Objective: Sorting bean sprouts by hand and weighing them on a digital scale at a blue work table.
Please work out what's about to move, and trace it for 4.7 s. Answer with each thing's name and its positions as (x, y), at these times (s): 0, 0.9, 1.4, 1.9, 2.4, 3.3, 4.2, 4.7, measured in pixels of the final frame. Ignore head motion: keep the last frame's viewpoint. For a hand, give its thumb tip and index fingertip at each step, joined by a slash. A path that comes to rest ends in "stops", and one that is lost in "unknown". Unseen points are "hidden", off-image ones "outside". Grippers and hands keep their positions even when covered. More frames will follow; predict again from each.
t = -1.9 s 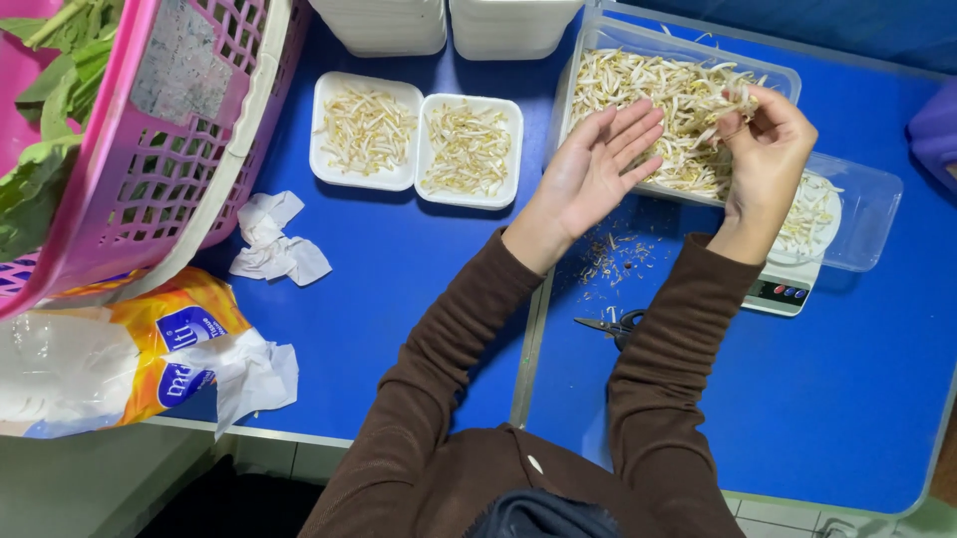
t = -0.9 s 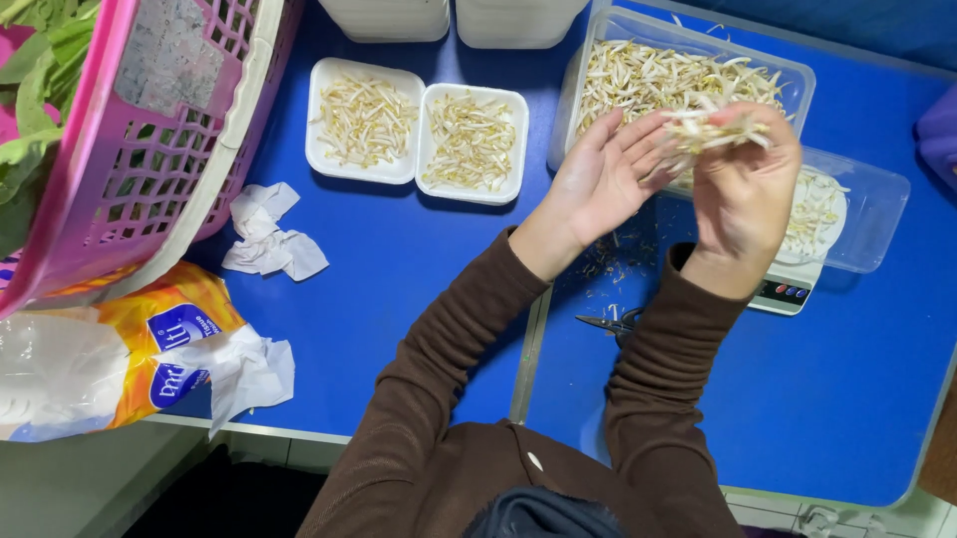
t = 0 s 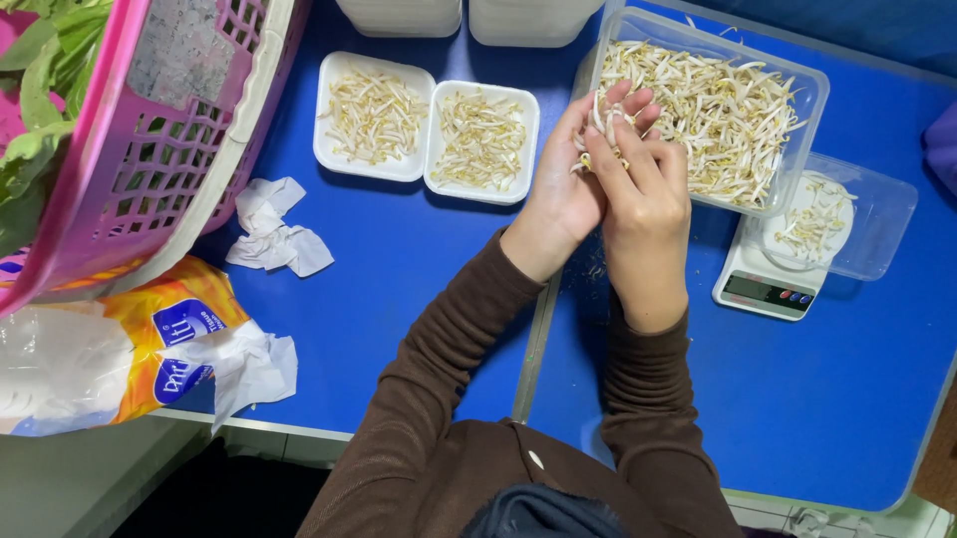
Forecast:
handful of bean sprouts: (606, 131) (612, 146) (611, 152) (629, 169) (634, 171) (636, 179) (648, 190) (685, 227)
single bean sprout: hidden hidden hidden hidden (704, 159) (831, 327) hidden hidden
left hand: (598, 96)/(626, 84) (614, 100)/(632, 107) (605, 103)/(625, 108) (620, 120)/(644, 125) (627, 122)/(651, 130) (638, 131)/(654, 140) (652, 139)/(673, 149) (700, 180)/(723, 177)
right hand: (601, 158)/(593, 128) (653, 155)/(632, 143) (645, 162)/(637, 146) (674, 150)/(680, 143) (690, 168)/(708, 134) (882, 305)/(910, 272) (918, 189)/(937, 179) (726, 156)/(722, 146)

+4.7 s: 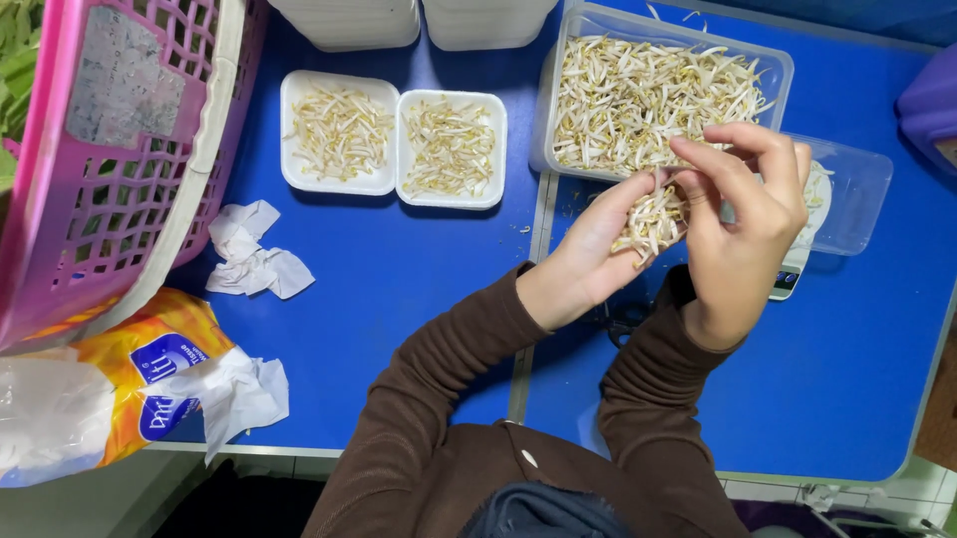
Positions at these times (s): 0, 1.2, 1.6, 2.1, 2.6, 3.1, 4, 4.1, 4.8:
handful of bean sprouts: (653, 220) (648, 216) (636, 204) (633, 201) (633, 201) (631, 197) (636, 204) (637, 204) (643, 219)
single bean sprout: hidden hidden hidden hidden hidden hidden hidden (855, 171) (708, 163)
left hand: (665, 172)/(687, 167) (669, 160)/(696, 173) (651, 151)/(694, 148) (647, 147)/(693, 139) (647, 151)/(695, 144) (647, 143)/(697, 136) (651, 151)/(702, 148) (652, 153)/(703, 149) (666, 164)/(712, 164)
right hand: (682, 149)/(676, 140) (726, 137)/(716, 138) (706, 173)/(702, 110) (723, 161)/(729, 151) (721, 154)/(716, 157) (739, 248)/(698, 235) (846, 192)/(848, 189) (876, 184)/(877, 187) (740, 147)/(745, 157)

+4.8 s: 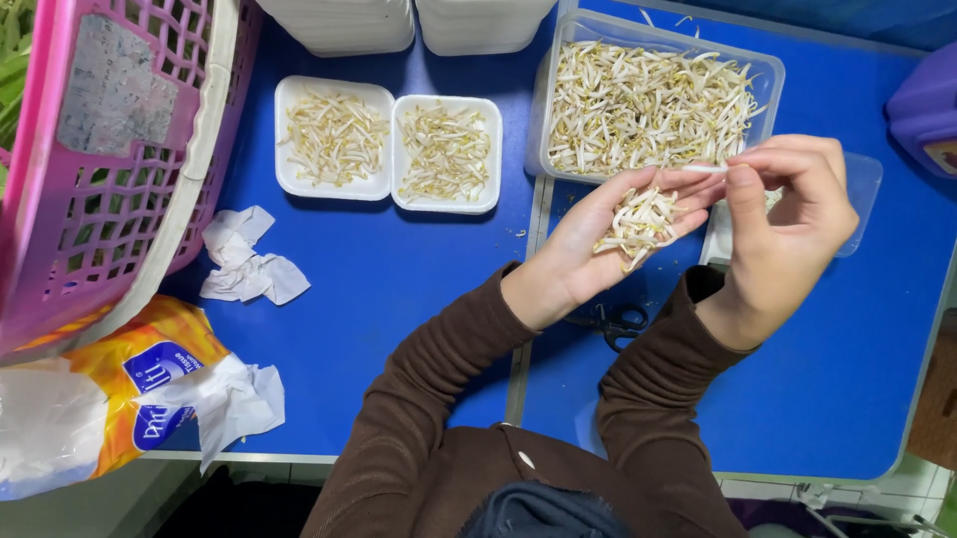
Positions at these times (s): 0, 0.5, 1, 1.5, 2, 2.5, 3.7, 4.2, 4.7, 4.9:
handful of bean sprouts: (640, 224) (639, 221) (636, 221) (573, 176) (604, 196) (601, 195) (618, 204) (603, 198) (625, 215) (618, 209)
left hand: (662, 170)/(708, 170) (654, 169)/(701, 166) (655, 170)/(705, 167) (575, 119)/(626, 104) (614, 143)/(663, 132) (607, 140)/(658, 129) (641, 159)/(679, 149) (619, 147)/(665, 135) (642, 164)/(695, 161) (635, 160)/(688, 154)
right hand: (736, 154)/(741, 164) (714, 154)/(730, 161) (708, 171)/(718, 164) (715, 170)/(719, 174) (662, 183)/(650, 174) (664, 175)/(661, 179) (712, 157)/(713, 166) (686, 220)/(702, 234) (699, 163)/(713, 173) (782, 173)/(794, 188)

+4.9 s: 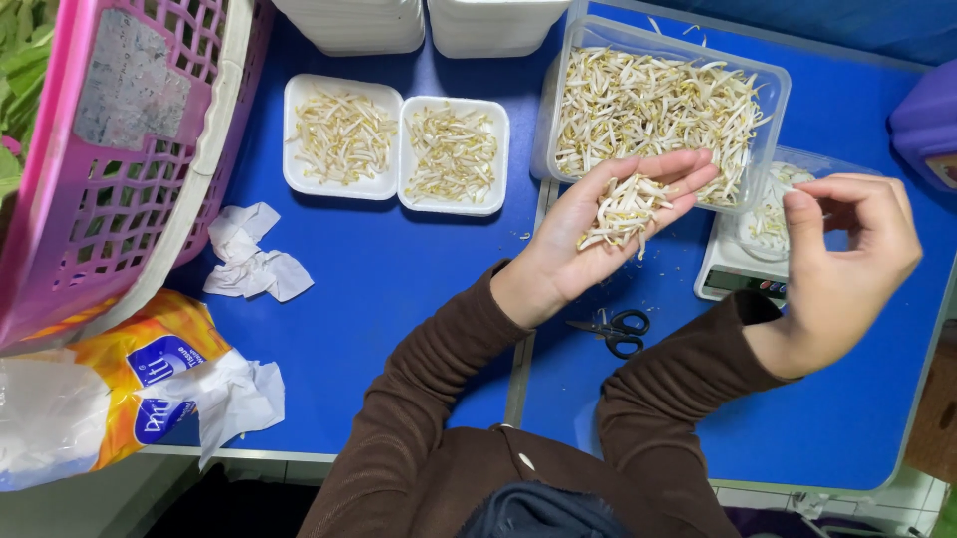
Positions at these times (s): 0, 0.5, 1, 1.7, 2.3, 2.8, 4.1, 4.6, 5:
handful of bean sprouts: (627, 211) (626, 209) (622, 208) (625, 212) (646, 238) (635, 229) (631, 219) stops
single bean sprout: hidden hidden (688, 185) (706, 161) hidden hidden hidden hidden hidden
left hand: (645, 162)/(698, 157) (644, 159)/(698, 151) (642, 156)/(696, 146) (647, 161)/(695, 159) (681, 187)/(740, 202) (663, 182)/(724, 187) (659, 170)/(714, 161) (659, 173)/(715, 161) (649, 165)/(708, 160)
right hand: (791, 178)/(802, 193) (697, 191)/(712, 183) (716, 174)/(721, 183) (711, 164)/(726, 175) (703, 161)/(698, 162) (715, 178)/(720, 192) (700, 201)/(715, 188) (675, 207)/(686, 207) (765, 218)/(777, 232)

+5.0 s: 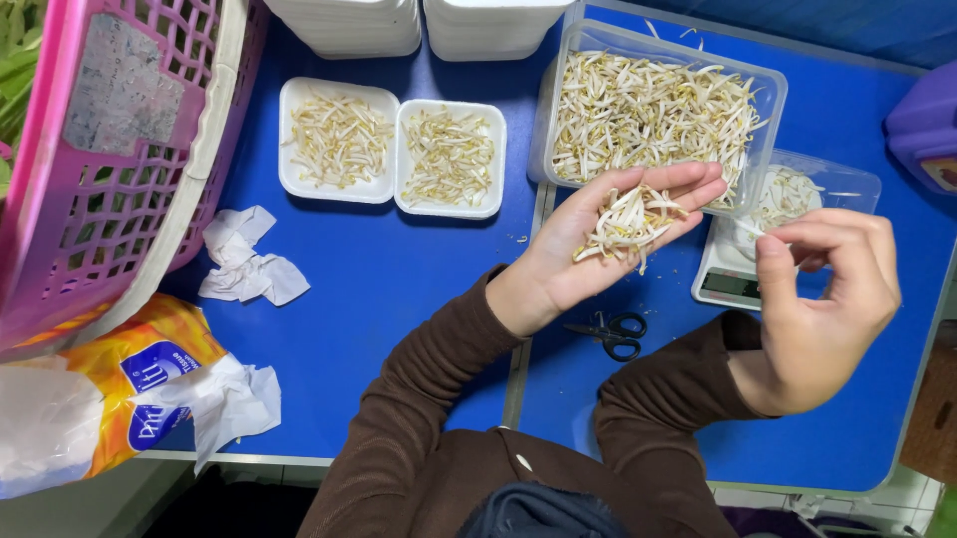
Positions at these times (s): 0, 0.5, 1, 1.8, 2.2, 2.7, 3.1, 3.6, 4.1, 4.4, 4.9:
single bean sprout: hidden hidden (689, 198) (859, 186) hidden hidden hidden hidden hidden hidden hidden
single bean sprout: hidden hidden hidden hidden hidden hidden (717, 180) (717, 181) (718, 183) (719, 182) (735, 163)
right hand: (765, 226)/(777, 240) (753, 197)/(763, 193) (704, 189)/(708, 193) (890, 186)/(885, 187) (735, 196)/(743, 188) (659, 191)/(660, 183) (721, 175)/(747, 144) (709, 169)/(711, 172) (733, 170)/(733, 163) (738, 163)/(732, 169) (757, 167)/(746, 167)

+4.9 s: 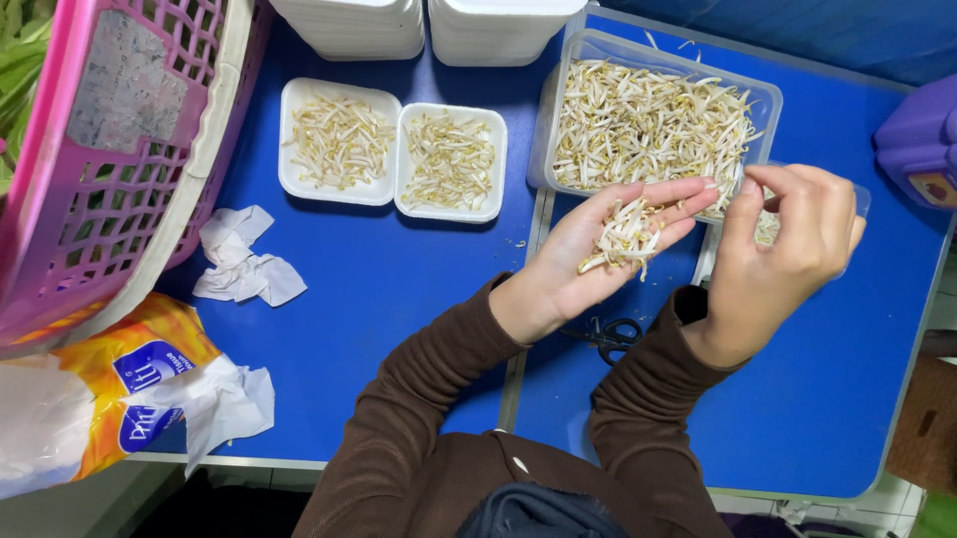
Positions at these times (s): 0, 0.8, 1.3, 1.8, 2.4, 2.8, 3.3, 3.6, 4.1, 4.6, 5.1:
handful of bean sprouts: (627, 236) (629, 240) (630, 237) (634, 246) (631, 239) (634, 246) (645, 260) (646, 263) (636, 253) stops
left hand: (648, 190)/(703, 183) (655, 189)/(709, 188) (652, 190)/(709, 185) (661, 195)/(697, 191) (655, 187)/(710, 189) (664, 195)/(720, 205) (680, 211)/(737, 235) (683, 217)/(739, 237) (671, 203)/(734, 223) (670, 199)/(729, 201) (660, 198)/(719, 196)
right hand: (760, 179)/(749, 179) (734, 189)/(734, 198) (894, 227)/(925, 208) (675, 206)/(679, 213) (772, 184)/(771, 198) (754, 210)/(743, 212) (715, 189)/(701, 194) (717, 183)/(709, 199) (710, 246)/(699, 249) (716, 208)/(729, 219) (872, 227)/(908, 213)

